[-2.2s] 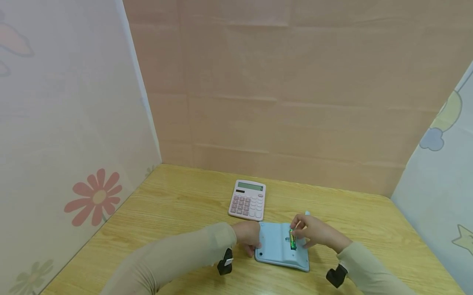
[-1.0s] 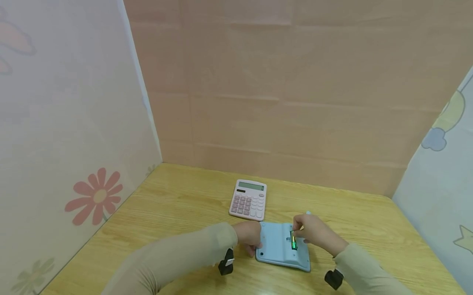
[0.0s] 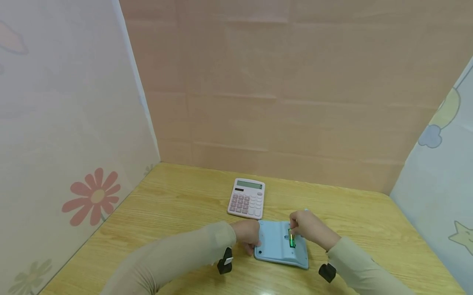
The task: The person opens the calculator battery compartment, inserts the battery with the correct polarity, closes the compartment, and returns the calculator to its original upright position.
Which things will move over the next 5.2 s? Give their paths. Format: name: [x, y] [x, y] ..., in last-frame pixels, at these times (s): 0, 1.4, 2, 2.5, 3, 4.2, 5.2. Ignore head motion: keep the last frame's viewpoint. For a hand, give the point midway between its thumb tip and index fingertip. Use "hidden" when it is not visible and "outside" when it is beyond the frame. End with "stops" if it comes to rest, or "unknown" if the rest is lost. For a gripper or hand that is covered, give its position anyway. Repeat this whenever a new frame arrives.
right hand: [298, 234] [298, 235] [298, 235] [298, 235] [297, 235] [295, 231] [313, 219]

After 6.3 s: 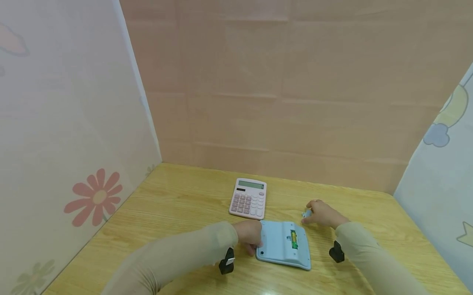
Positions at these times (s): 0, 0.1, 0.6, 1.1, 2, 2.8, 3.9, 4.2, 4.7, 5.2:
light blue battery cover: [307, 214] [307, 214] [309, 214] [310, 215] [301, 219] [294, 234] stops
right hand: [310, 217] [311, 218] [311, 218] [313, 218] [303, 224] [294, 240] stops

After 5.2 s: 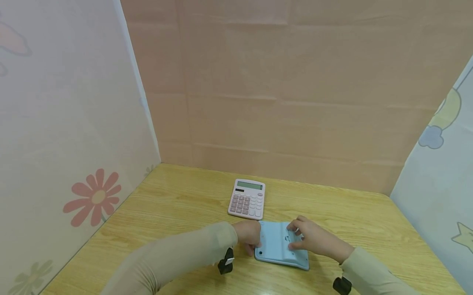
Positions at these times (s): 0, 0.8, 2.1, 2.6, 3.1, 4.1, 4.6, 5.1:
light blue calculator: [282, 244] [282, 244] [282, 244] [282, 244] [282, 244] [282, 244] [284, 238] [284, 234]
left hand: [260, 250] [259, 251] [260, 250] [260, 250] [260, 250] [261, 249] [262, 241] [264, 239]
right hand: [292, 243] [292, 243] [293, 236] [305, 234] [303, 234] [303, 238] [306, 234] [305, 230]

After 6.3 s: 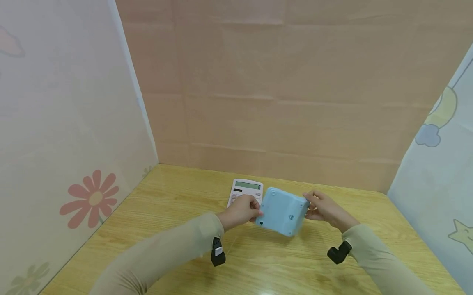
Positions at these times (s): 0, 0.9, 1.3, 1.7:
left hand: [265, 216] [265, 213] [263, 211] [261, 206]

